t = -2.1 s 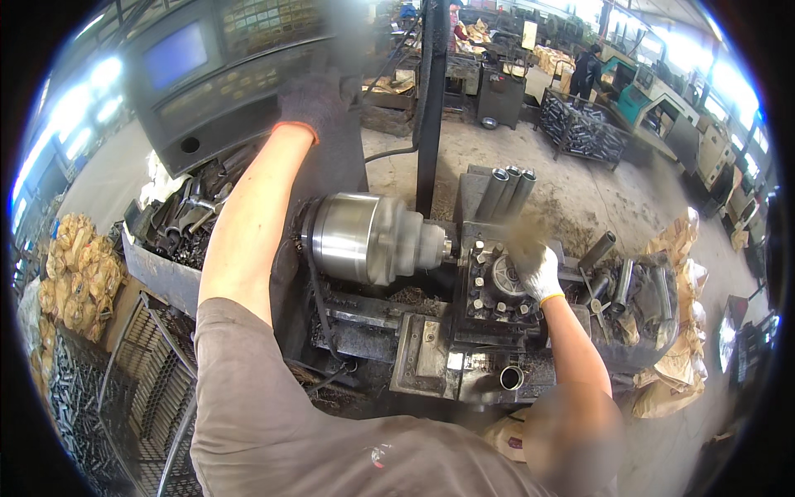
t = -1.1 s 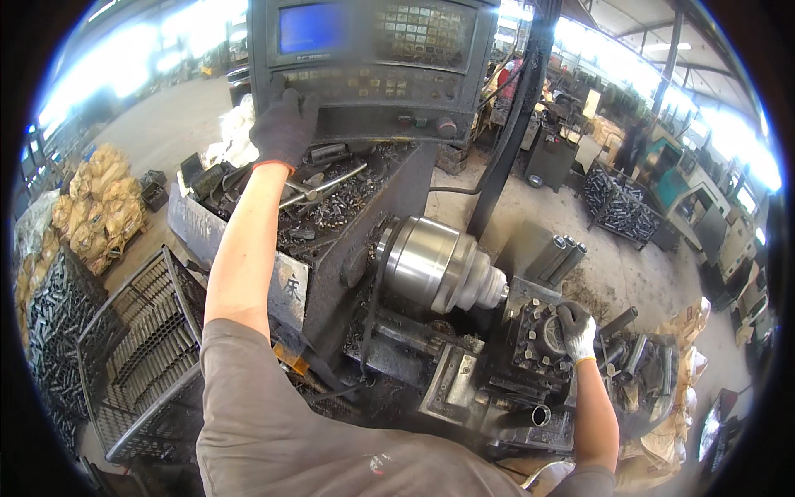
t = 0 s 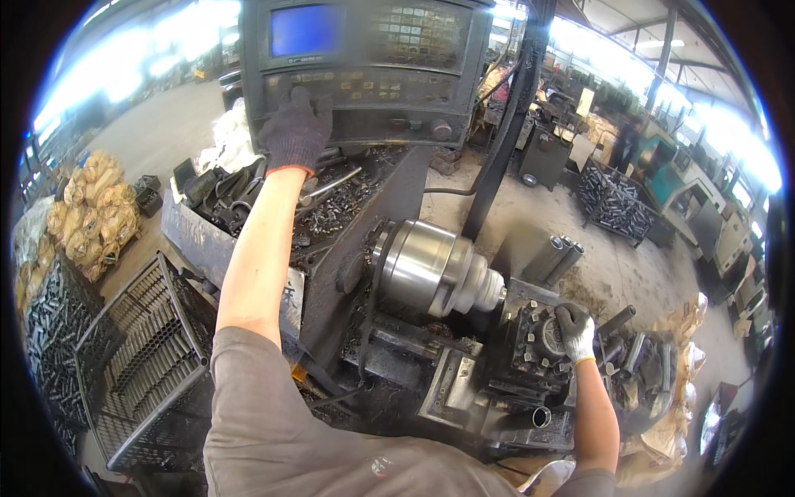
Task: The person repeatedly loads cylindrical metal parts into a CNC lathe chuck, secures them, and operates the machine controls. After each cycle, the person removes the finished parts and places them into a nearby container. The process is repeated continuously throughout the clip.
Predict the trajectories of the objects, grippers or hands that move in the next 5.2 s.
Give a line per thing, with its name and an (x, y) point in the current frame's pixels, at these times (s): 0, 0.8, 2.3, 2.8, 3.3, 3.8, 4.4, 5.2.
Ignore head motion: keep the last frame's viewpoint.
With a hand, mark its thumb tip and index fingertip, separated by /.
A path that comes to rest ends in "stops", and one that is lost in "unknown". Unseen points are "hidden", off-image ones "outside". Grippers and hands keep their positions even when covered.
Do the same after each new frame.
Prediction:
steel tube: (502, 294) (502, 294) (487, 288) (522, 306) (587, 462) (612, 439) hidden hidden
steel tube: (542, 258) (542, 258) (542, 258) (542, 258) (536, 255) (581, 255) (520, 295) (508, 304)
left hand: (323, 98)/(301, 103) (335, 383)/(330, 383) (487, 320)/(503, 293) (490, 302)/(492, 275) (543, 258)/(535, 249) (564, 267)/(561, 252) (468, 311)/(468, 289) (337, 425)/(332, 427)
right hand: (561, 309)/(559, 311) (552, 311)/(553, 306) (481, 309)/(480, 303) (537, 324)/(525, 316) (579, 477)/(576, 474) (629, 342)/(644, 311) (545, 311)/(550, 302) (528, 321)/(531, 322)

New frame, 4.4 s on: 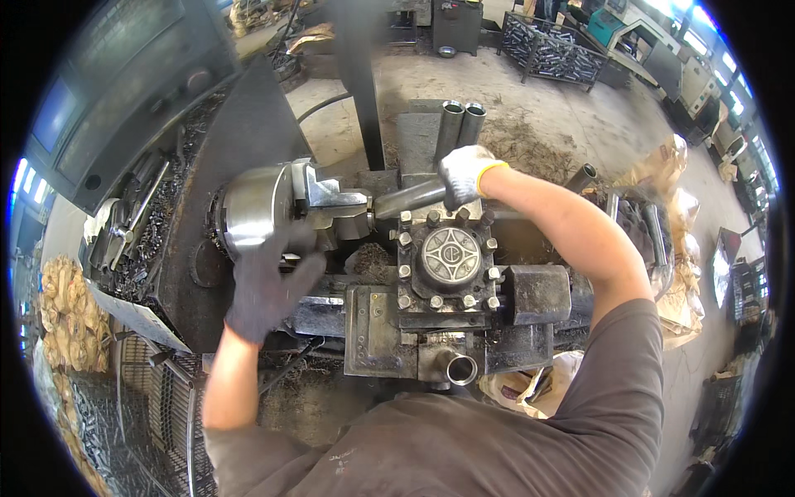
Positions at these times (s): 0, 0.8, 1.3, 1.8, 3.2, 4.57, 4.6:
steel tube: (411, 198) (412, 209) (379, 206) (385, 205) (379, 209) stops
left hand: (314, 263)/(306, 235) (313, 390)/(311, 392) (306, 386)/(304, 388) (220, 379)/(229, 377) (197, 124)/(167, 93) (330, 421)/(325, 421) (331, 416)/(326, 417)
right hand: (456, 206)/(463, 190) (447, 220)/(455, 218) (386, 217)/(389, 220) (397, 225)/(399, 231) (459, 218)/(466, 198) (442, 183)/(452, 185) (442, 183)/(452, 185)

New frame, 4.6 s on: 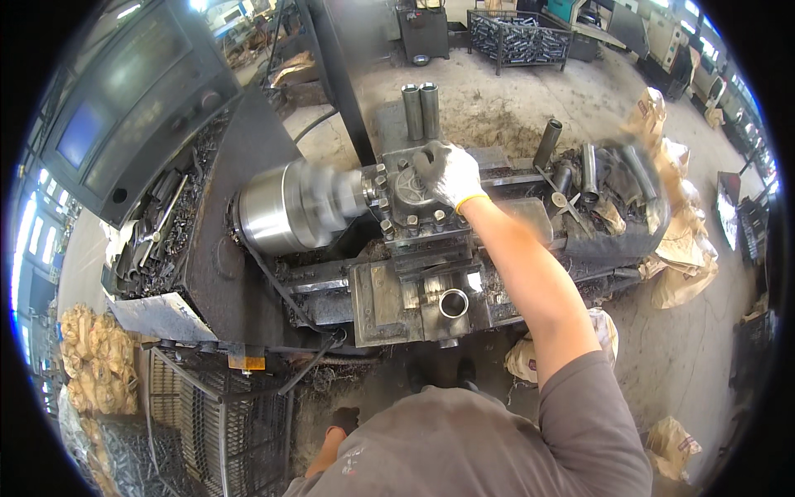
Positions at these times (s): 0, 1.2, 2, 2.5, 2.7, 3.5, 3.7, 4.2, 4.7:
left hand: (362, 415)/(357, 417) (362, 409)/(360, 407) (363, 412)/(364, 406) (362, 409)/(360, 406) (354, 395)/(355, 397) (213, 133)/(200, 128) (223, 80)/(203, 84) (225, 66)/(206, 72) (116, 172)/(115, 184)
right hand: (418, 154)/(429, 157) (417, 156)/(426, 156) (423, 152)/(429, 156) (420, 152)/(429, 155) (418, 150)/(426, 150) (440, 155)/(444, 153) (440, 161)/(446, 157) (448, 169)/(451, 167) (455, 161)/(459, 161)

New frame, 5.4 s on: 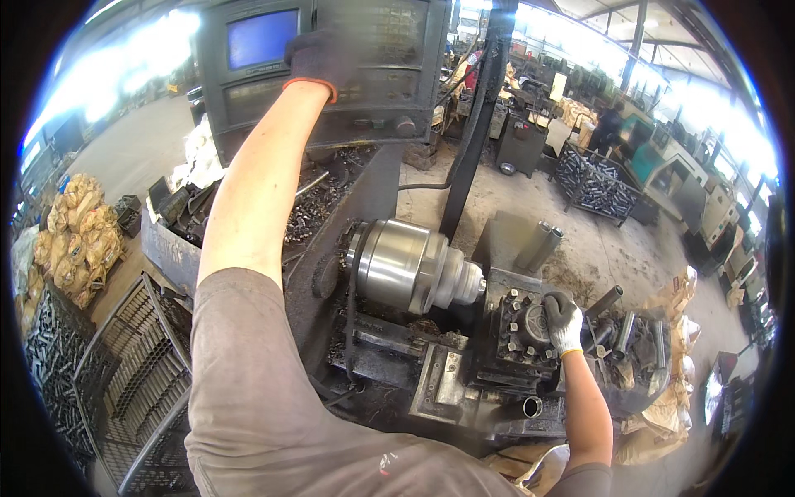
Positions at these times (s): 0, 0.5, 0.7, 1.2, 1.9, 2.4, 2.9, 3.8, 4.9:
steel tube: (482, 286) (482, 286) (482, 286) (482, 286) (482, 286) (466, 277) (512, 292) hidden hidden
steel tube: (532, 245) (532, 245) (532, 245) (532, 245) (532, 245) (532, 245) (532, 245) (522, 236) (489, 295)
left hand: (346, 50)/(332, 40) (280, 112)/(263, 116) (279, 112)/(264, 111) (340, 395)/(339, 397) (371, 394)/(365, 380) (467, 316)/(482, 277) (471, 300)/(474, 266) (515, 221)/(513, 209) (351, 384)/(348, 385)
right hand: (549, 298)/(549, 298) (551, 297)/(551, 295) (552, 295)/(553, 293) (551, 299)/(553, 293) (489, 281)/(488, 272) (466, 297)/(458, 295) (527, 300)/(518, 296) (615, 408)/(617, 401) (512, 308)/(509, 304)

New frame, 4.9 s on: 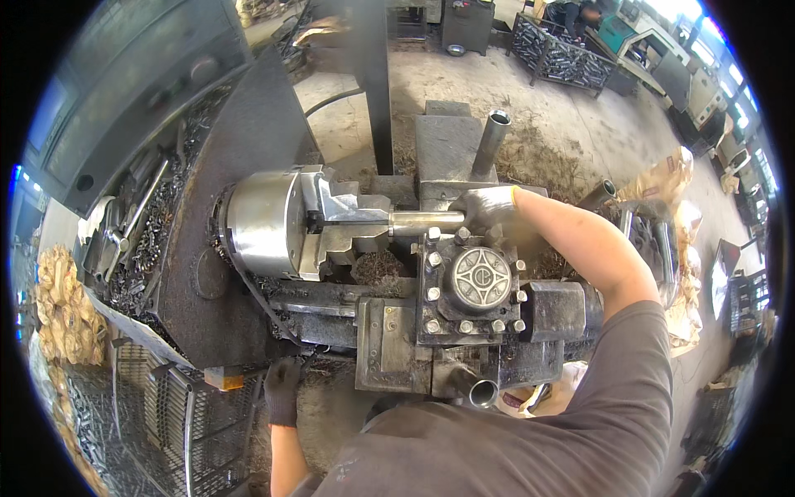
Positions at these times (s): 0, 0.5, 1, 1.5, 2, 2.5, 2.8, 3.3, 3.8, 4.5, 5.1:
steel tube: (425, 221) (418, 221) (397, 219) (401, 214) (398, 215) (398, 223) stops
left hand: (296, 364)/(295, 364) (299, 380)/(299, 380) (258, 390)/(270, 388) (215, 384)/(234, 385) (225, 389)/(232, 386) (185, 389)/(168, 388) (195, 300)/(166, 264) (189, 125)/(167, 80) (301, 376)/(300, 374) (329, 434)/(325, 429) (334, 423)/(331, 419)
right hand: (461, 232)/(459, 224) (445, 230)/(437, 229) (410, 241)/(412, 244) (412, 239)/(416, 237) (407, 242)/(405, 243) (456, 210)/(465, 189) (463, 232)/(469, 224) (469, 215)/(476, 215) (458, 201)/(469, 207) (453, 197)/(460, 199) (455, 197)/(461, 203)

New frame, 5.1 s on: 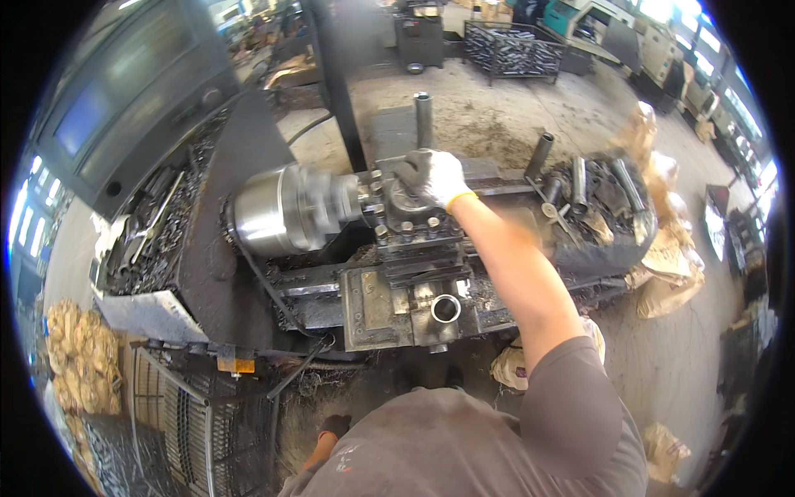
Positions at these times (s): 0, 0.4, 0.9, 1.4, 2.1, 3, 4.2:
left hand: (350, 423)/(347, 420) (347, 417)/(345, 413) (350, 421)/(349, 416) (356, 412)/(355, 418) (327, 384)/(323, 382) (211, 103)/(196, 104) (117, 158)/(108, 172)
right hand: (402, 164)/(411, 171) (396, 165)/(409, 172) (399, 164)/(409, 170) (401, 166)/(409, 168) (402, 167)/(410, 168) (421, 170)/(424, 168) (430, 174)/(434, 174)

